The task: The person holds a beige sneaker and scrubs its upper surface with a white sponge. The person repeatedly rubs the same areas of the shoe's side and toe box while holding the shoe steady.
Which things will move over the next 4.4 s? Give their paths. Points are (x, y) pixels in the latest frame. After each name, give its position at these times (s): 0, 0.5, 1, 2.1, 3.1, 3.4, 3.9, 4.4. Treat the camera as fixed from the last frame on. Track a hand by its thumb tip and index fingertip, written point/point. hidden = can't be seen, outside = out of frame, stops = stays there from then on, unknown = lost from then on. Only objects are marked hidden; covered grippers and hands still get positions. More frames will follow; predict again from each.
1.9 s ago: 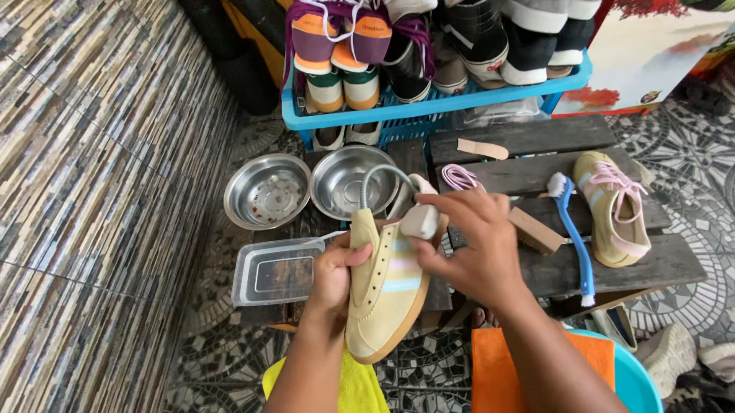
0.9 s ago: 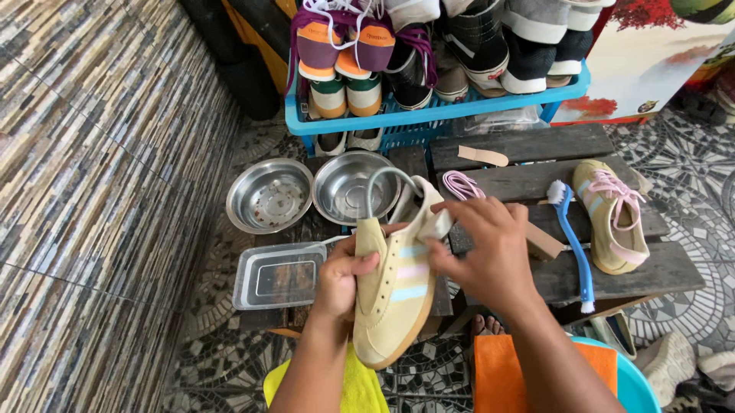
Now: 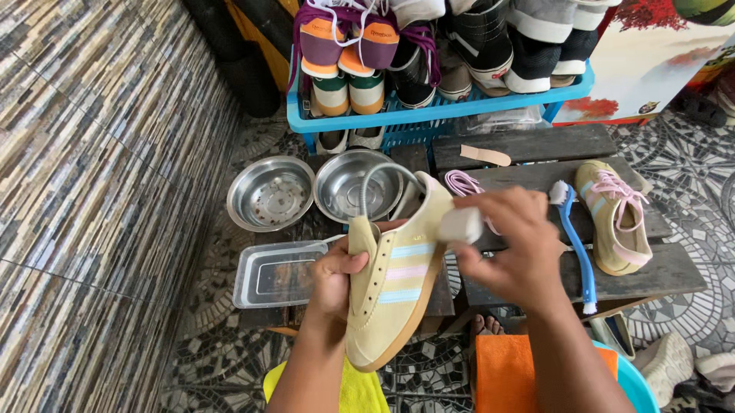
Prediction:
small white sponge block: (461, 225) (456, 218) (434, 224) (447, 203) (494, 176) (434, 226) (429, 232) (447, 220)
left hand: (368, 261)/(408, 216) (373, 266)/(402, 220) (393, 264)/(401, 223) (398, 261)/(409, 225) (376, 265)/(402, 224) (379, 258)/(399, 227) stops
right hand: (451, 246)/(458, 206) (450, 238)/(455, 199) (421, 233)/(433, 207) (430, 216)/(448, 190) (489, 184)/(500, 165) (427, 243)/(438, 210) (422, 248)/(428, 214) (436, 238)/(447, 204)

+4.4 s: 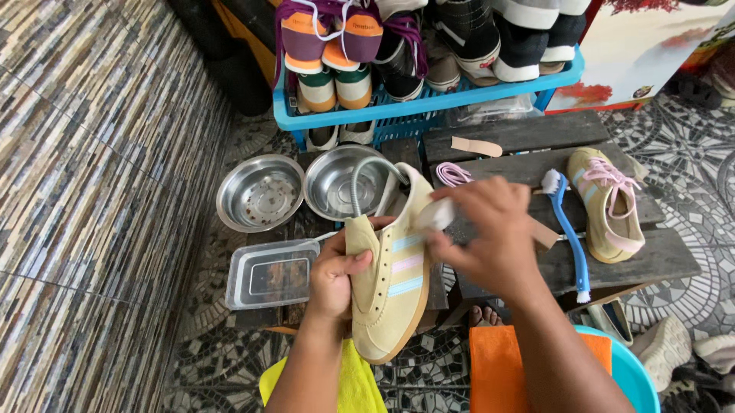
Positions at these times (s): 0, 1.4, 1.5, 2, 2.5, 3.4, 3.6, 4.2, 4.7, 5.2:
beige unlaced sneaker with shoe tree: (392, 270) (386, 263) (384, 264) (348, 240) (351, 242) (371, 244) (372, 244) (366, 243) stops
small white sponge block: (435, 215) (429, 212) (440, 200) (483, 225) (496, 215) (508, 212) (509, 211) (490, 226) (491, 217) (487, 218)
left hand: (370, 255)/(394, 213) (360, 244)/(379, 220) (362, 251)/(386, 217) (305, 224)/(341, 192) (309, 227)/(342, 195) (335, 227)/(363, 200) (336, 227)/(364, 201) (327, 228)/(358, 199) (330, 226)/(364, 202) (324, 225)/(359, 199)
right hand: (425, 233)/(435, 199) (419, 229)/(437, 198) (437, 210)/(450, 185) (483, 235)/(477, 212) (486, 233)/(496, 202) (501, 225)/(515, 200) (500, 224)/(516, 200) (479, 240)/(491, 215) (481, 233)/(495, 207) (477, 233)/(491, 208)

